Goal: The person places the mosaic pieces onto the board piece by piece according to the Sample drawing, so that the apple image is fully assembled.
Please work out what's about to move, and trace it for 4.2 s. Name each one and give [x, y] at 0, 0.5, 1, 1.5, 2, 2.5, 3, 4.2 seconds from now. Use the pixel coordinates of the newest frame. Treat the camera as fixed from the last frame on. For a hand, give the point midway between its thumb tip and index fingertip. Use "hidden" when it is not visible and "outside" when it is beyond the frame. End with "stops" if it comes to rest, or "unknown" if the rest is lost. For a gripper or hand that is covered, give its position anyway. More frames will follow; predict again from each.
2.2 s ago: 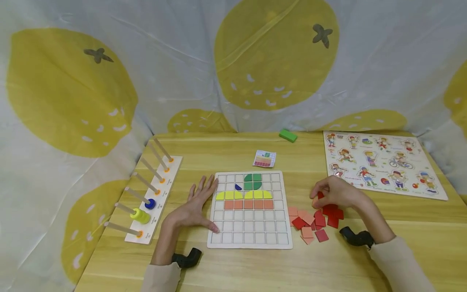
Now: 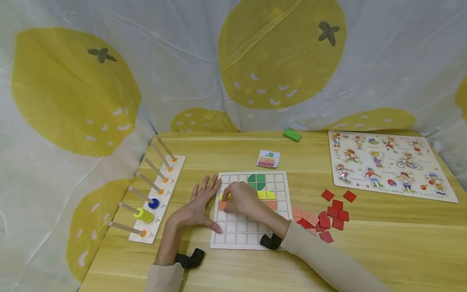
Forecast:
orange square tile: [297, 212] [297, 212] [297, 212] [302, 198] [302, 195] [272, 213] stops
orange square tile: [312, 220] [312, 220] [312, 220] [312, 220] [312, 220] hidden hidden [306, 211]
right hand: [218, 207] [217, 205] [294, 208] [294, 200] [295, 198] [266, 215] [268, 217] [301, 212]

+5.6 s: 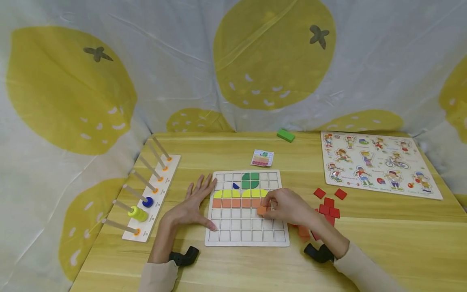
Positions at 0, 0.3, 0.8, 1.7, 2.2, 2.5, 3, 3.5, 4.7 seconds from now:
orange square tile: hidden hidden hidden [300, 213] [300, 212] [303, 200] [299, 200] [260, 209] [246, 213]
right hand: [260, 212] [255, 214] [252, 214] [291, 218] [295, 211] [298, 202] [297, 204] [259, 211] [242, 214]

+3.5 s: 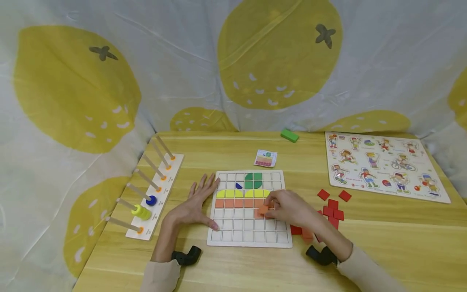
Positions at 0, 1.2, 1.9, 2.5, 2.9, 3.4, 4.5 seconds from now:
orange square tile: [263, 209] [249, 214] stops
orange square tile: [294, 219] [294, 219] [294, 219] [294, 220] [298, 215] [295, 210] [239, 213]
right hand: [262, 212] [244, 214] [295, 225] [293, 221] [296, 212] [296, 211] [237, 217]

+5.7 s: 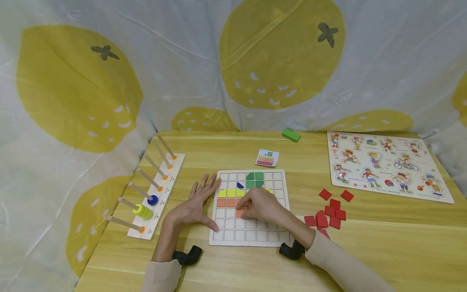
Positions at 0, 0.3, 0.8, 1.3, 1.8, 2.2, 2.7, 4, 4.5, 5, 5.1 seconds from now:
orange square tile: [309, 233] [309, 233] [309, 233] [305, 220] [299, 208] [299, 205] [267, 209] [230, 212] stops
right hand: [234, 215] [239, 210] [300, 219] [301, 223] [297, 210] [296, 207] [265, 212] [226, 214] [225, 214] [291, 213] [299, 220]

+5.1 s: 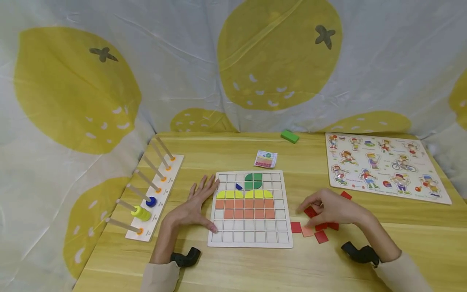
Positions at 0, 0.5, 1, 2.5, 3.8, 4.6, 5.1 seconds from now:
orange square tile: [308, 231] [305, 219] [305, 210] [219, 215] stops
right hand: [297, 221] [302, 222] [298, 214] [214, 218] [214, 220] [212, 215] [285, 195]

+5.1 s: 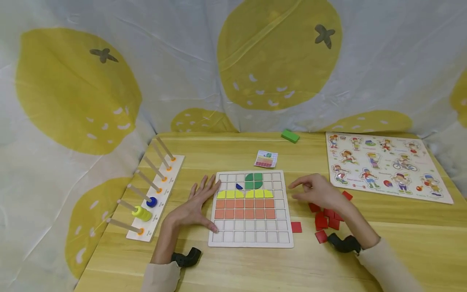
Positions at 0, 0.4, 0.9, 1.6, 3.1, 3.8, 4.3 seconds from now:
red square tile: [323, 195] [322, 195] [320, 194] [301, 194] [271, 224] stops
red square tile: [314, 208] [314, 208] [314, 208] [314, 208] [314, 208] [299, 202] [258, 228]
right hand: [285, 195] [314, 193] [314, 198] [299, 198] [312, 210] [297, 206] [258, 229]

